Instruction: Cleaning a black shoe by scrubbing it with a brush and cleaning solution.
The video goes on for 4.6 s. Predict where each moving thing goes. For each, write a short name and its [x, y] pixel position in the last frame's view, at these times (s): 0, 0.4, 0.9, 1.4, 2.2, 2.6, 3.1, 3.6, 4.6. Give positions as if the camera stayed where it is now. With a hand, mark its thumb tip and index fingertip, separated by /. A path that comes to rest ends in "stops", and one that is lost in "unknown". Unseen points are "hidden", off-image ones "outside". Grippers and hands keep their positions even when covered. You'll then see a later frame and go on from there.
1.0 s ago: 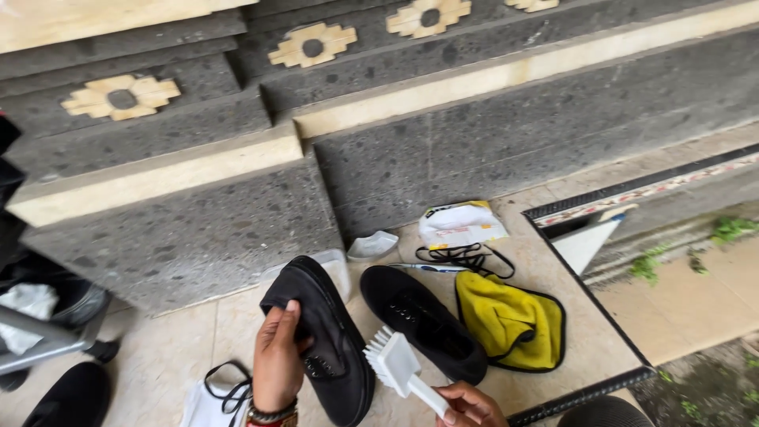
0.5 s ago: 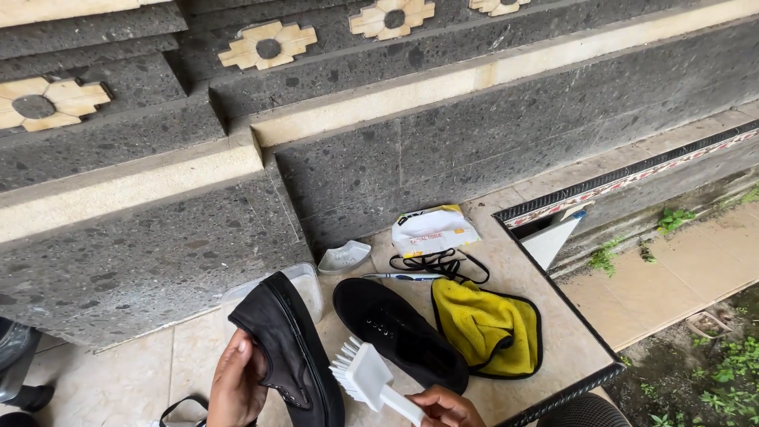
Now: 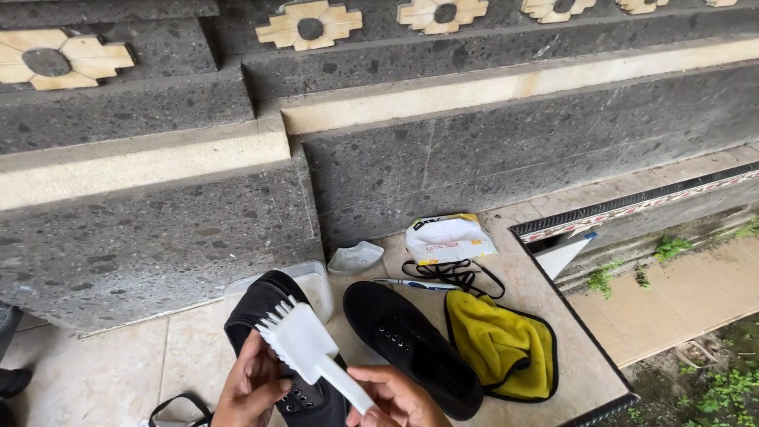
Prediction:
black canvas shoe: [292, 361] [290, 361] [296, 365] [292, 353] [289, 361] [291, 366] [289, 367] [288, 368] [267, 355]
white scrub brush: [315, 356] [309, 366] [309, 346] [323, 323] [314, 354] [331, 333] [321, 348] [318, 350] [299, 352]
left hand: [292, 384]/[275, 313] [288, 384]/[274, 317] [265, 397]/[272, 325] [278, 384]/[262, 317] [279, 375]/[250, 316] [281, 378]/[253, 316] [280, 378]/[250, 315] [276, 380]/[252, 312] [270, 375]/[250, 311]
right hand: [361, 417]/[351, 373] [350, 426]/[340, 383] [359, 399]/[345, 360] [357, 371]/[343, 331] [355, 398]/[338, 367] [364, 363]/[347, 329] [358, 376]/[337, 349] [355, 383]/[334, 355] [346, 392]/[325, 365]

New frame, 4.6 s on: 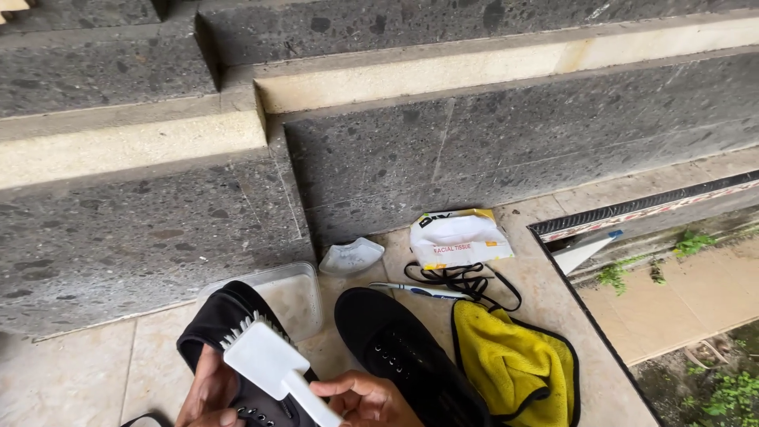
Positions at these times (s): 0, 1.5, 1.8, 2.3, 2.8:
black canvas shoe: [249, 374] [254, 375] [251, 378] [248, 382] [234, 384]
white scrub brush: [285, 375] [278, 392] [284, 367] [291, 369] [279, 397]
left hand: [251, 400]/[232, 319] [234, 412]/[202, 314] [237, 421]/[209, 312] [228, 424]/[208, 313] [190, 414]/[171, 319]
right hand: outside/[315, 388] outside/[318, 391] outside/[317, 380] [350, 425]/[325, 382] outside/[311, 404]

